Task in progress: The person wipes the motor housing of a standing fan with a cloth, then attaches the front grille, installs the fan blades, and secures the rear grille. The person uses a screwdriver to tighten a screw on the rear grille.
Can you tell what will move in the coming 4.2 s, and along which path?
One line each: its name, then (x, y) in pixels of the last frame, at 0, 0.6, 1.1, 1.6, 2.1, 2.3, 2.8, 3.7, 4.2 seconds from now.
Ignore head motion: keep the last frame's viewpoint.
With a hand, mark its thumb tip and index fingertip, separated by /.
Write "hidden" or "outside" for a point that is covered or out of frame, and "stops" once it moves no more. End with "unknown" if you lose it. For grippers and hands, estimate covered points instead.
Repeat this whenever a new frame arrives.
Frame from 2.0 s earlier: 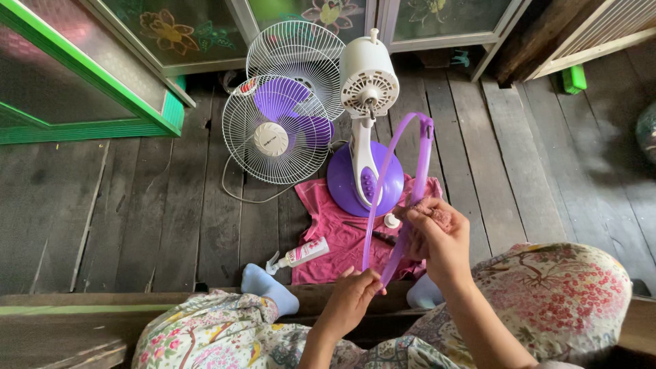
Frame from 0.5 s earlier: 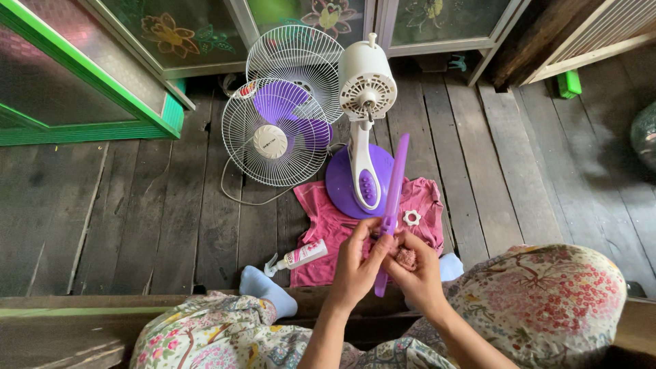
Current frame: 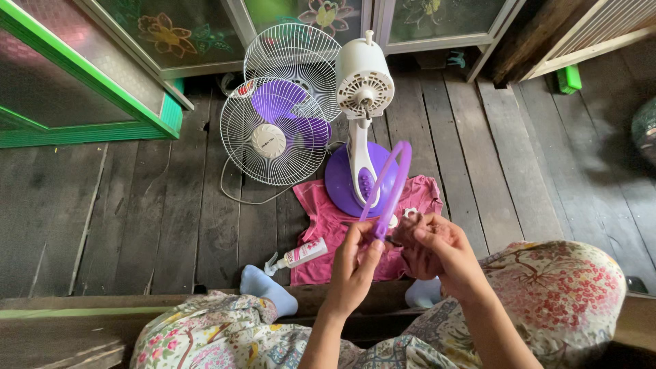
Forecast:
purple plastic grille ring: (387, 200) (369, 219) (375, 233) (403, 229) (367, 217) (322, 228) (261, 180) (263, 176) (258, 184)
brownish-pink wiping cloth: (416, 246) (409, 260) (407, 257) (446, 212) (407, 219) (393, 228) (405, 239) (399, 241) (392, 235)
left hand: (380, 242)/(383, 231) (394, 256)/(390, 254) (387, 263)/(380, 268) (357, 282)/(354, 296) (334, 266)/(336, 279) (303, 244)/(311, 258) (247, 181)/(258, 189) (231, 221)/(220, 220) (250, 231)/(245, 228)
right hand: (420, 230)/(418, 232) (394, 243)/(391, 240) (407, 227)/(395, 223) (458, 179)/(447, 179) (425, 183)/(408, 181) (406, 194)/(396, 198) (415, 210)/(401, 210) (405, 217)/(394, 217) (397, 211)/(387, 213)

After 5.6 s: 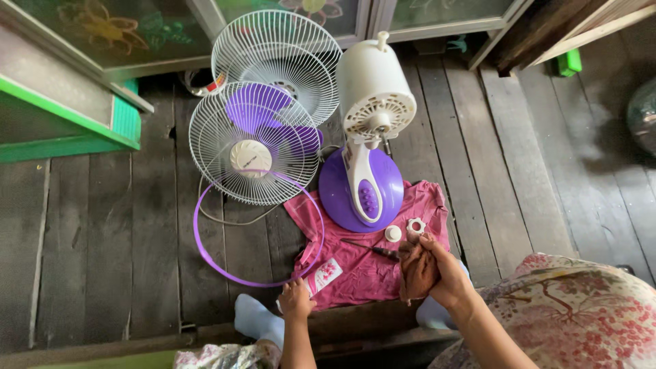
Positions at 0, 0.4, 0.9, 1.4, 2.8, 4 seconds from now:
brownish-pink wiping cloth: (417, 270) (455, 217) (370, 83) (375, 97) (369, 75) (414, 155)
white and purple fan body: (367, 138) (367, 138) (358, 152) (359, 154) (372, 155) (379, 156)
white spray bottle with pink label: (319, 280) (338, 279) (370, 278) stops
left hand: (313, 304)/(298, 280) (331, 272)/(325, 257) (344, 51)/(341, 34) (343, 60)/(353, 74) (374, 112)/(366, 87) (381, 108)/(373, 85)
right hand: (424, 239)/(414, 241) (476, 202)/(464, 197) (374, 93)/(372, 70) (374, 119)/(379, 98) (380, 70)/(367, 71) (404, 172)/(415, 148)

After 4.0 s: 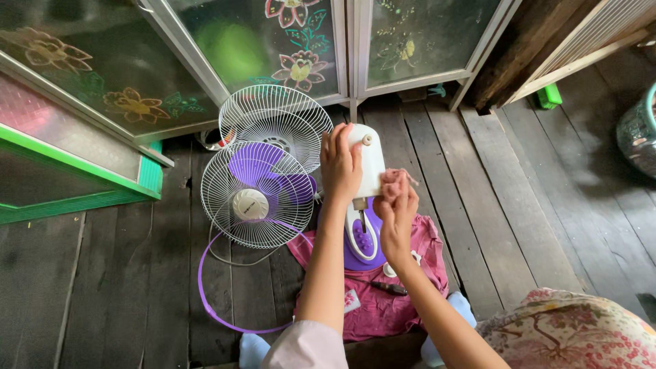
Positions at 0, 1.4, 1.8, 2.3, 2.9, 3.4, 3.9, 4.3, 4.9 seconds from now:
brownish-pink wiping cloth: (394, 186) (387, 209) (322, 216) (339, 186) (361, 143) (344, 130) (340, 191) (333, 202) (340, 213)
white and purple fan body: (364, 188) (356, 181) (356, 181) (355, 177) (356, 184) (356, 184) (352, 183) stops
left hand: (359, 145)/(350, 126) (315, 192)/(312, 184) (316, 221)/(308, 210) (331, 188)/(320, 174) (362, 117)/(360, 111) (338, 114)/(351, 118) (338, 185)/(344, 190) (335, 207)/(331, 196) (351, 210)/(332, 198)
right hand: (386, 202)/(394, 179) (392, 212)/(404, 205) (385, 178)/(383, 162) (358, 163)/(389, 134) (360, 173)/(382, 139) (352, 173)/(385, 140) (350, 169)/(379, 136) stops

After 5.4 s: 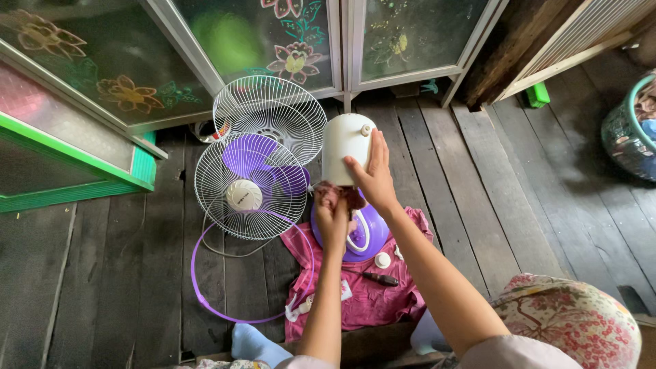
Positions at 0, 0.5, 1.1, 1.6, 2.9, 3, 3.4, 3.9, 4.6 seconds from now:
brownish-pink wiping cloth: (338, 199) (348, 215) (357, 217) (345, 213) (362, 234) (360, 237) (340, 252) (390, 225) (376, 182)
left hand: (343, 196)/(339, 194) (334, 205)/(328, 196) (342, 199)/(343, 193) (335, 194)/(337, 188) (331, 210)/(345, 200) (333, 207)/(345, 212) (318, 236)/(339, 232) (347, 185)/(346, 185) (348, 155)/(340, 130)
right hand: (346, 159)/(377, 129) (343, 159)/(375, 128) (345, 159)/(376, 129) (344, 160)/(375, 129) (343, 160)/(375, 129) (342, 162)/(373, 131) (386, 167)/(392, 152) (404, 205)/(400, 196) (385, 181)/(381, 166)

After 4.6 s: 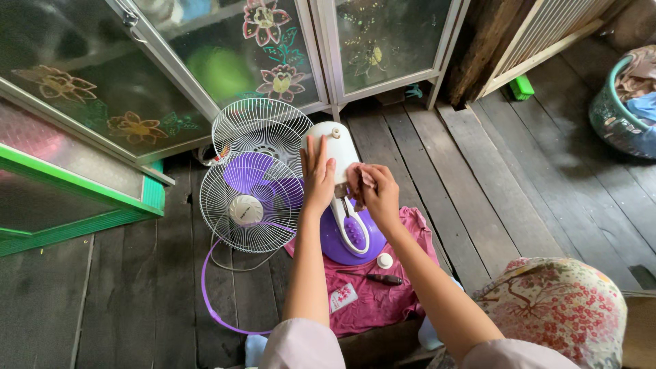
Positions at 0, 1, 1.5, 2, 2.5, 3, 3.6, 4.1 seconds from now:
brownish-pink wiping cloth: (359, 182) (352, 134) (337, 127) (356, 185) (363, 215) (350, 227) (349, 228) (351, 216)
left hand: (332, 161)/(323, 139) (336, 163)/(327, 140) (336, 166)/(328, 145) (331, 164)/(323, 142) (329, 163)/(320, 141) (330, 166)/(310, 149) (335, 200)/(333, 204) (327, 198)/(329, 200)
right hand: (367, 181)/(362, 167) (354, 135)/(348, 126) (323, 111)/(321, 126) (359, 155)/(342, 156) (364, 201)/(360, 215) (348, 201)/(348, 204) (345, 206)/(344, 207) (346, 204)/(350, 197)

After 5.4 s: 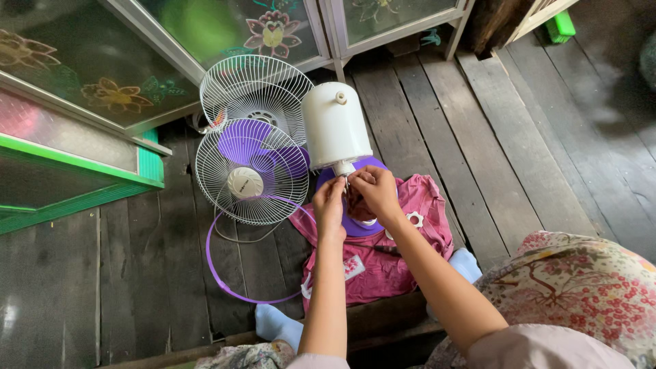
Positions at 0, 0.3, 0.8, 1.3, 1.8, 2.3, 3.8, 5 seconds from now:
brownish-pink wiping cloth: (359, 203) (360, 203) (355, 180) (363, 189) (358, 192) (360, 195) (358, 185) (367, 183)
right hand: (353, 177)/(354, 179) (362, 175)/(359, 176) (347, 178)/(354, 169) (357, 175)/(358, 168) (352, 175)/(349, 172) (352, 180)/(346, 176) (346, 178)/(350, 165) (360, 188)/(361, 175)

